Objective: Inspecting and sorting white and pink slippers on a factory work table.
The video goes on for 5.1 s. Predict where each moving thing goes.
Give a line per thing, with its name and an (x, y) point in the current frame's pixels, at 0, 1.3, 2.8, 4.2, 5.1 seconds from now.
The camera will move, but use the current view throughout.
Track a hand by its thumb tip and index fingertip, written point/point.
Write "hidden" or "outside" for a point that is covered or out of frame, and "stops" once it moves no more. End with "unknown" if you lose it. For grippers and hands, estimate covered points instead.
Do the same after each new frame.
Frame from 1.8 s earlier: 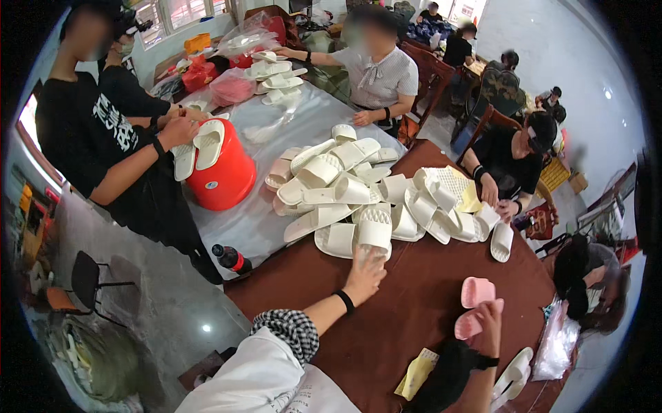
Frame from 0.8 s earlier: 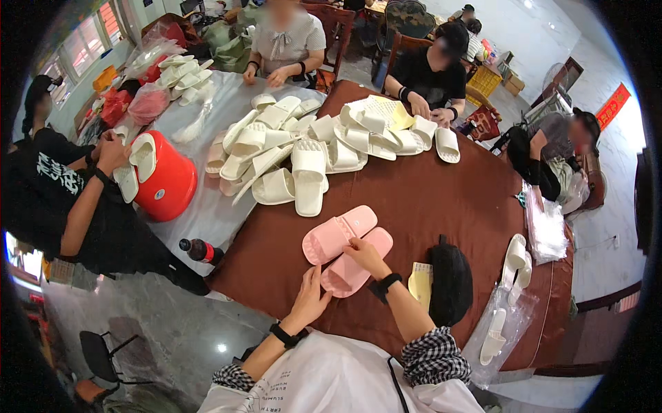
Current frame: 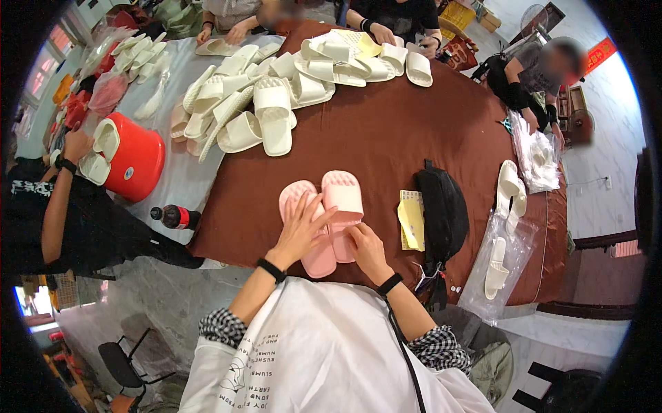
pink slipper: (307, 228) (311, 212) (309, 214) (312, 218) (310, 213)
left hand: (324, 236)/(334, 206) (320, 244)/(341, 235) (322, 246)/(339, 236) (298, 262)/(304, 248) (326, 257)/(336, 241)
right hand: (351, 238)/(350, 233) (470, 278)/(469, 280) (449, 252)/(449, 250) (415, 232)/(418, 232) (350, 234)/(352, 230)

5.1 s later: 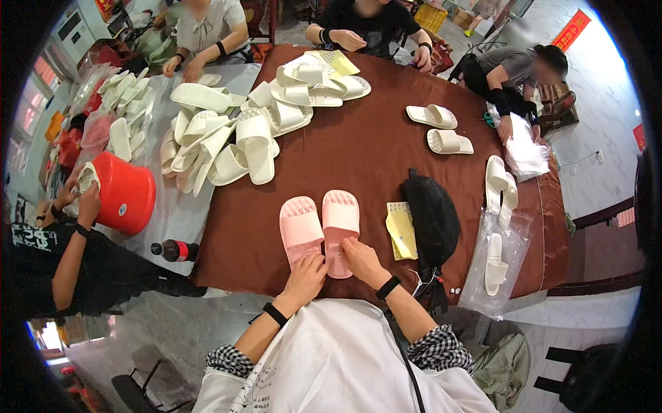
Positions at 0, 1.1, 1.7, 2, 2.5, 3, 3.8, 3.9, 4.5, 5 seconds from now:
left hand: (323, 277)/(331, 260) (325, 275)/(330, 263) (324, 280)/(328, 266) (328, 274)/(337, 256) (326, 277)/(335, 258) (326, 278)/(334, 261) (325, 277)/(332, 260) (326, 277)/(332, 261) (327, 280)/(336, 258) (314, 287)/(317, 262)

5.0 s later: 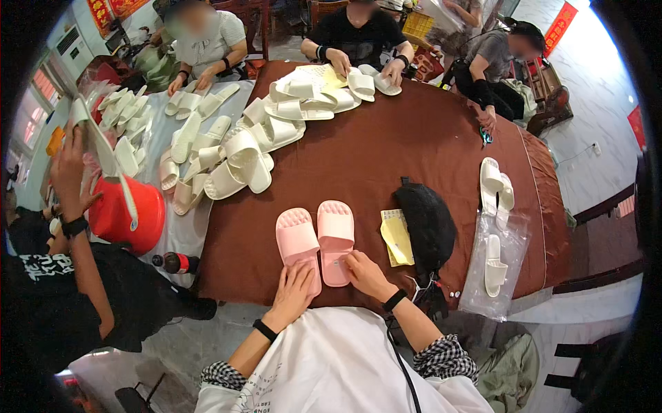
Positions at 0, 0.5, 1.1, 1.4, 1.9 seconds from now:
pink slipper: (336, 242) (334, 241) (330, 239) (332, 237) (331, 226)
pink slipper: (299, 249) (298, 247) (294, 237) (295, 233) (295, 218)
left hand: (312, 296)/(313, 271) (308, 295)/(313, 267) (321, 285)/(323, 256) (332, 281)/(329, 255) (332, 260)/(326, 236)
right hand: (348, 270)/(344, 261) (346, 282)/(335, 263) (340, 279)/(325, 261) (354, 269)/(345, 260) (356, 258)/(355, 255)

